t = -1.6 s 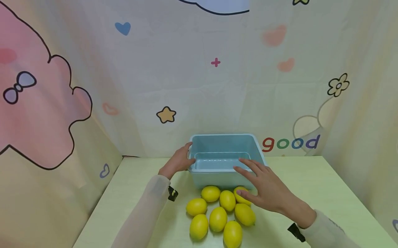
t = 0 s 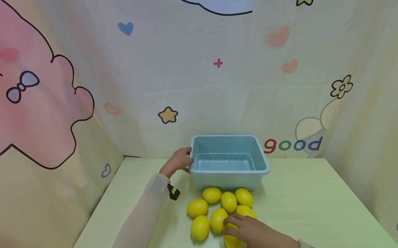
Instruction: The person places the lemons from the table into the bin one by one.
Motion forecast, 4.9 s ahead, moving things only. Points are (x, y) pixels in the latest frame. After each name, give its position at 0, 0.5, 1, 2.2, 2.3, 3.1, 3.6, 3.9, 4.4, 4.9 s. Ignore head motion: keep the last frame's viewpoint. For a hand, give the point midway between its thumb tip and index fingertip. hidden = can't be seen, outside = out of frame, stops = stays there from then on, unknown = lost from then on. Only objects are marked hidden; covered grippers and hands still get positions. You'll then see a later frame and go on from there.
yellow lemon: (233, 238) (232, 241) (231, 242) (240, 204) (240, 201) (239, 173) (236, 159) (234, 154) (231, 147) (231, 144)
right hand: (224, 238) (223, 242) (223, 242) (231, 204) (231, 201) (231, 173) (228, 160) (227, 154) (225, 148) (225, 145)

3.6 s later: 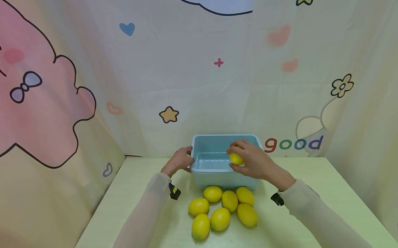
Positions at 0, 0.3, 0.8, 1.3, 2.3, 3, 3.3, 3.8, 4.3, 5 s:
yellow lemon: (237, 158) (235, 152) (232, 146) (232, 143) (232, 136) (231, 139) (231, 142) (231, 143) (226, 159) (226, 159)
right hand: (229, 159) (228, 153) (226, 147) (226, 144) (229, 140) (228, 143) (228, 144) (228, 145) (230, 142) (235, 140)

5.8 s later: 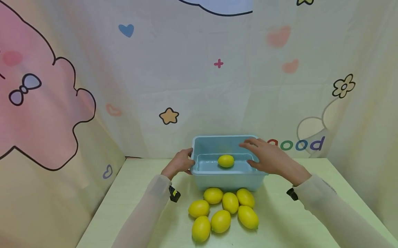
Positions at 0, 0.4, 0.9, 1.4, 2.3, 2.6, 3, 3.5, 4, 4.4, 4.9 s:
yellow lemon: (248, 217) (248, 217) (248, 217) (248, 217) (248, 217) (248, 217) (248, 217) (249, 221) (249, 228) (248, 227) (252, 226)
right hand: (243, 152) (244, 158) (245, 172) (244, 190) (242, 205) (242, 209) (242, 213) (241, 218) (240, 227) (242, 226) (244, 225)

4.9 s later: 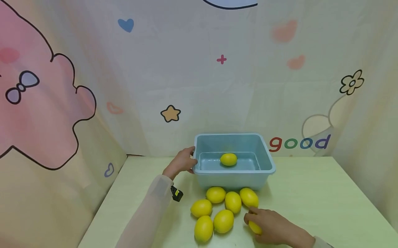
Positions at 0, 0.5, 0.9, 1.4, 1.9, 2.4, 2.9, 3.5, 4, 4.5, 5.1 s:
yellow lemon: (256, 226) (256, 223) (254, 212) (263, 202) (263, 194) (266, 181) (264, 162) (255, 144) (253, 131) (244, 127) (241, 128)
right hand: (248, 225) (248, 221) (245, 211) (252, 201) (251, 192) (253, 179) (248, 160) (243, 143) (241, 130) (235, 128) (233, 129)

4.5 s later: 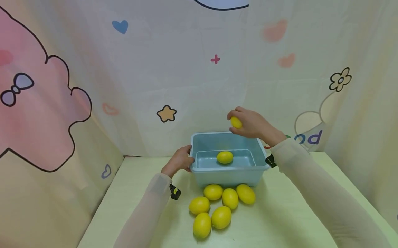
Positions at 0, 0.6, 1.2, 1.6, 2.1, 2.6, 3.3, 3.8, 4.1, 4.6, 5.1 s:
yellow lemon: (236, 123) (235, 124) (237, 131) (237, 134) (248, 160) stops
right hand: (230, 126) (228, 127) (230, 135) (230, 137) (233, 139) (233, 137) (233, 138) (231, 142) (231, 145) (236, 154) (239, 167)

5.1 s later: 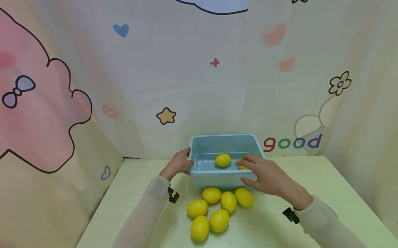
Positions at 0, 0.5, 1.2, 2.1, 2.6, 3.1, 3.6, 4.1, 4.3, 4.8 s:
yellow lemon: (244, 197) (244, 197) (244, 197) (243, 197) (242, 198) (242, 200) (242, 202) stops
right hand: (238, 170) (237, 183) (238, 192) (239, 193) (237, 194) (236, 196) (237, 200) (238, 202) stops

